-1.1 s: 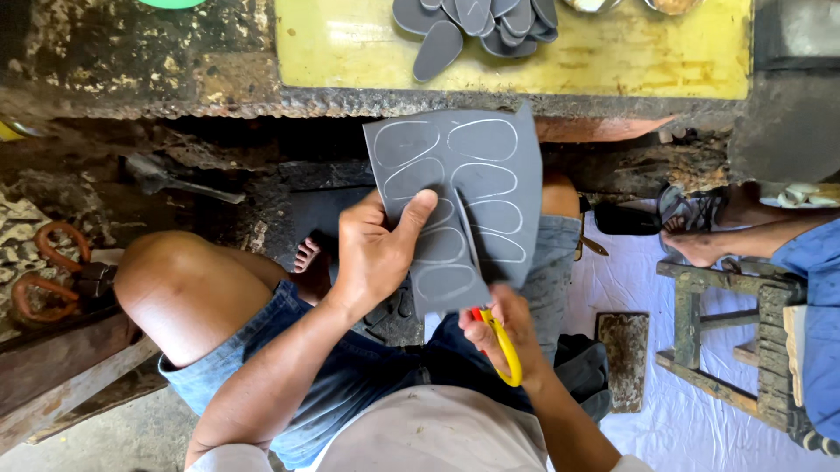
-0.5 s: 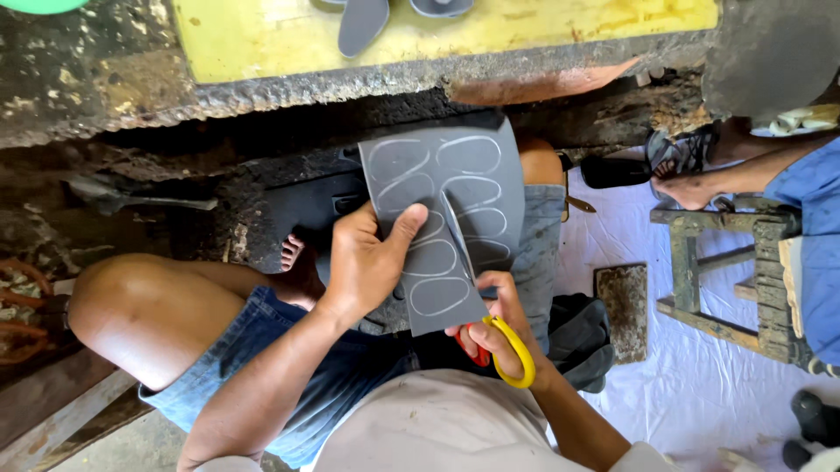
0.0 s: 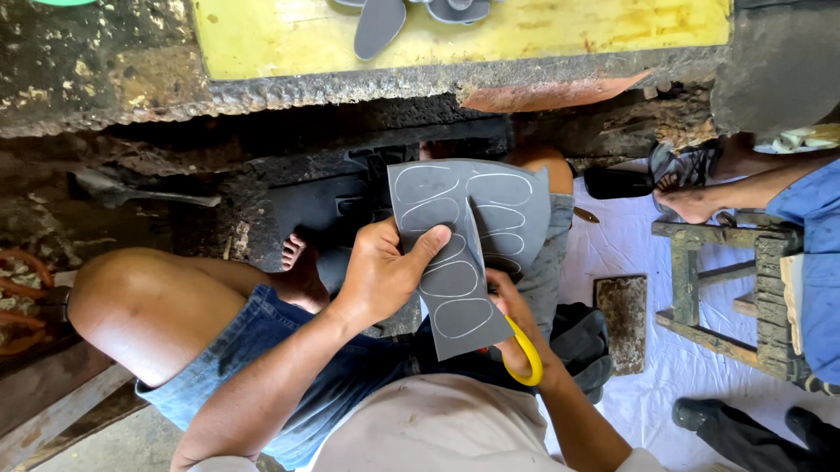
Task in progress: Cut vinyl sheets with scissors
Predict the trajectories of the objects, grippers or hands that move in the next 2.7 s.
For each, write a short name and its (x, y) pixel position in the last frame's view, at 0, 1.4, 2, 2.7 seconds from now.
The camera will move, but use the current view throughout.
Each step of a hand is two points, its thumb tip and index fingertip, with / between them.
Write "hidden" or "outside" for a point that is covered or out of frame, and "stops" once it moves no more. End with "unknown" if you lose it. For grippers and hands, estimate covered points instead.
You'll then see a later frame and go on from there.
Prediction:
scissors with red and yellow handles: (501, 321) (518, 314) (520, 289) (528, 308)
gray vinyl sheet with white oval outlines: (457, 246) (493, 291) hidden hidden
gray vinyl strip with white oval outlines: hidden (543, 246) (543, 246) (503, 195)
left hand: (447, 232)/(445, 245) (483, 248)/(481, 267) (291, 118)/(314, 130) (474, 199)/(464, 214)
right hand: (498, 323)/(474, 276) (487, 319)/(483, 318) (506, 297)/(493, 289) (522, 333)/(504, 304)

